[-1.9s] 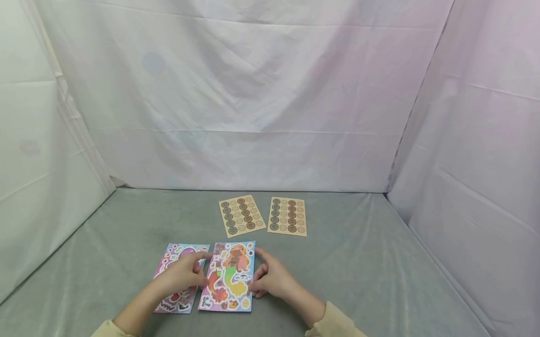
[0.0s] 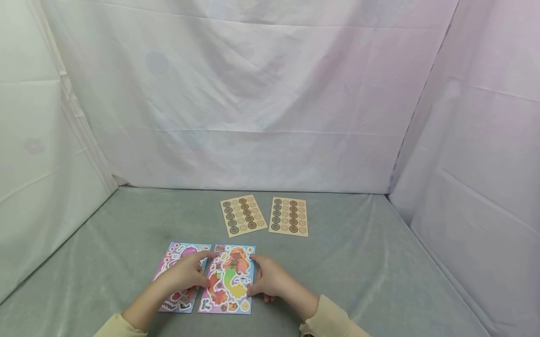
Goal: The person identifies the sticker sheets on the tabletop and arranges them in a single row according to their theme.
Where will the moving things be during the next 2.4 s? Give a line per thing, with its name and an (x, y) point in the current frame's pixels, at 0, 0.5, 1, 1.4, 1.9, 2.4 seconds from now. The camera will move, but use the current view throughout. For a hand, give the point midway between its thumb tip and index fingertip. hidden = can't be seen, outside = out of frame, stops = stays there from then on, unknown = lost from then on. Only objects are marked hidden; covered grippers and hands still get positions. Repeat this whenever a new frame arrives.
left hand: (214, 272) (217, 270) (221, 259) (221, 250) (222, 237) (224, 227)
right hand: (249, 279) (249, 277) (254, 263) (257, 249) (261, 236) (264, 228)

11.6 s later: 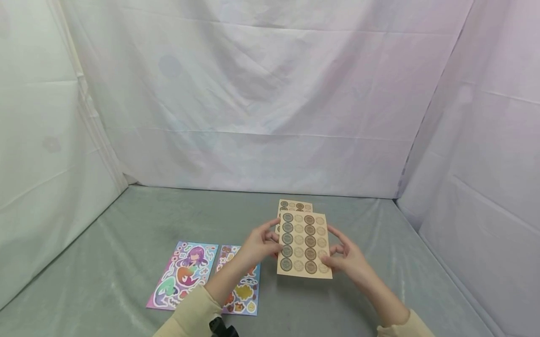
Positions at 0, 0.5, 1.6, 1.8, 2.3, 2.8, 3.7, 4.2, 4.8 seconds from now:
tan sheet of round stickers: (304, 243) (309, 250) (311, 263) (310, 267) (309, 274) (309, 279) stops
left hand: (283, 235) (286, 241) (289, 255) (289, 259) (288, 268) (288, 272) (287, 273) (289, 276) (290, 277)
right hand: (325, 244) (330, 249) (332, 255) (332, 258) (330, 265) (329, 270) (328, 271) stops

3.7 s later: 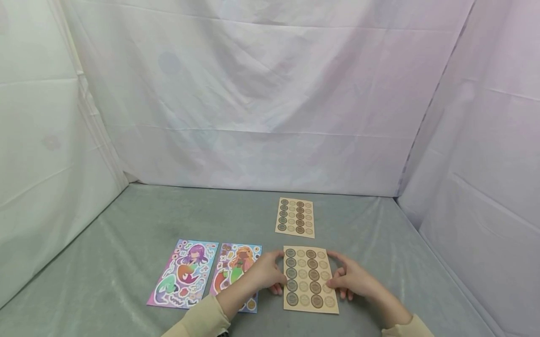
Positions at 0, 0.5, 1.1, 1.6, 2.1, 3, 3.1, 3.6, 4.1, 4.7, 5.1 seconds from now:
left hand: (287, 272) (289, 274) (290, 275) (289, 276) (290, 275) (291, 258) (290, 254) (287, 239) (283, 229) (281, 220) (280, 218)
right hand: (328, 270) (327, 272) (327, 273) (326, 274) (326, 274) (329, 262) (329, 259) (329, 244) (329, 232) (325, 224) (323, 221)

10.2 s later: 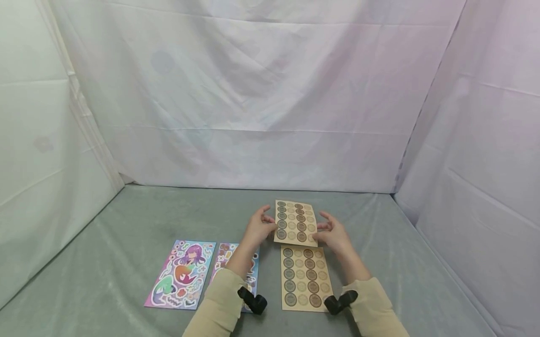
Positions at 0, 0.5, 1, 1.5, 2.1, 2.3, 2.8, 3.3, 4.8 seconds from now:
tan sheet of round stickers: (295, 223) (300, 223) (305, 224) (309, 221) (317, 221) (319, 223) (327, 230) (337, 241) (352, 260)
left hand: (274, 217) (278, 217) (284, 219) (288, 217) (295, 216) (297, 218) (305, 224) (314, 233) (330, 253)
right hand: (319, 225) (323, 222) (326, 222) (331, 219) (337, 219) (340, 221) (349, 227) (358, 237) (376, 254)

